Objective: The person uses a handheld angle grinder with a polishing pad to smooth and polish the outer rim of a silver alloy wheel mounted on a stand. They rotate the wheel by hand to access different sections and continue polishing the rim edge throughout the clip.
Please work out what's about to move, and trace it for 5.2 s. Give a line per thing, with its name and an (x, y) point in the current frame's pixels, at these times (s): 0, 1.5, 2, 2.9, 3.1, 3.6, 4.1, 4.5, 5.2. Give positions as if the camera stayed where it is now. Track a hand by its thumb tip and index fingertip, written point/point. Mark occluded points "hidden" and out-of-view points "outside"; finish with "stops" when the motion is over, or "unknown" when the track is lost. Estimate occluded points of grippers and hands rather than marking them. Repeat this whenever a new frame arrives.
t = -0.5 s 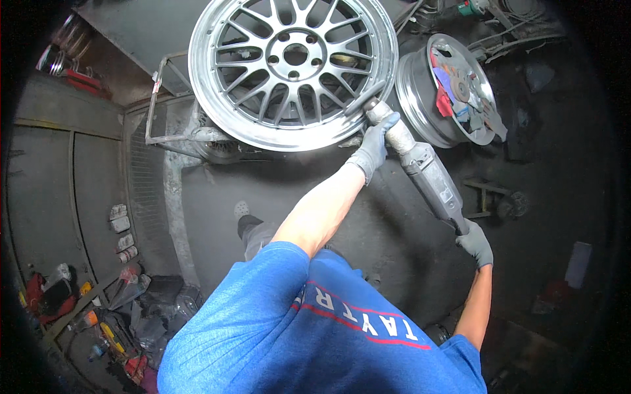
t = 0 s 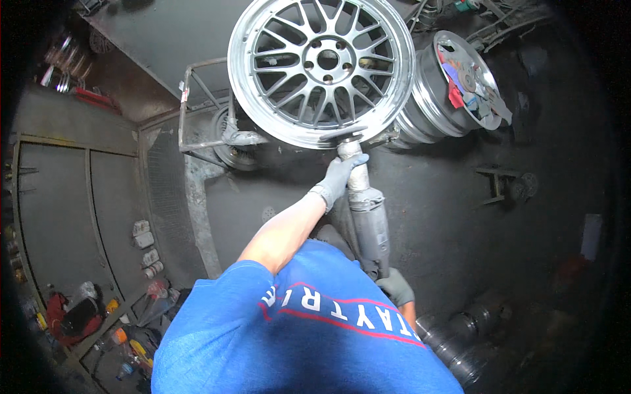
gray angle grinder with polishing pad: (365, 202) (307, 210) (301, 219) (393, 183) (378, 194) (313, 200) (364, 198) (393, 185) (310, 202)
left hand: (364, 157)/(360, 155) (272, 199)/(264, 188) (281, 194)/(278, 186) (383, 139)/(383, 141) (373, 150)/(372, 151) (321, 153)/(317, 154) (367, 152)/(362, 149) (384, 140)/(384, 142) (322, 154)/(317, 152)
right hand: (375, 282)/(373, 278) (394, 59)/(401, 64) (345, 230)/(339, 234) (419, 256)/(421, 251) (396, 270)/(396, 263) (317, 282)/(316, 279) (374, 275)/(372, 268) (412, 263)/(414, 252) (306, 287)/(305, 281)

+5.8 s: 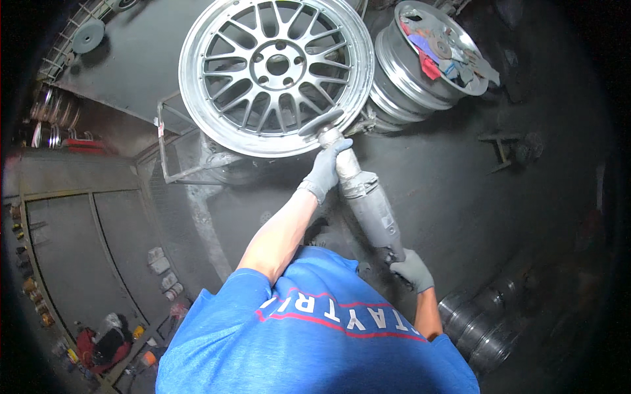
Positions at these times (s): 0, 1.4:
gray angle grinder with polishing pad: (361, 188) (392, 166)
left hand: (347, 141)/(346, 143) (370, 124)/(370, 123)
right hand: (392, 268)/(389, 261) (435, 238)/(431, 230)

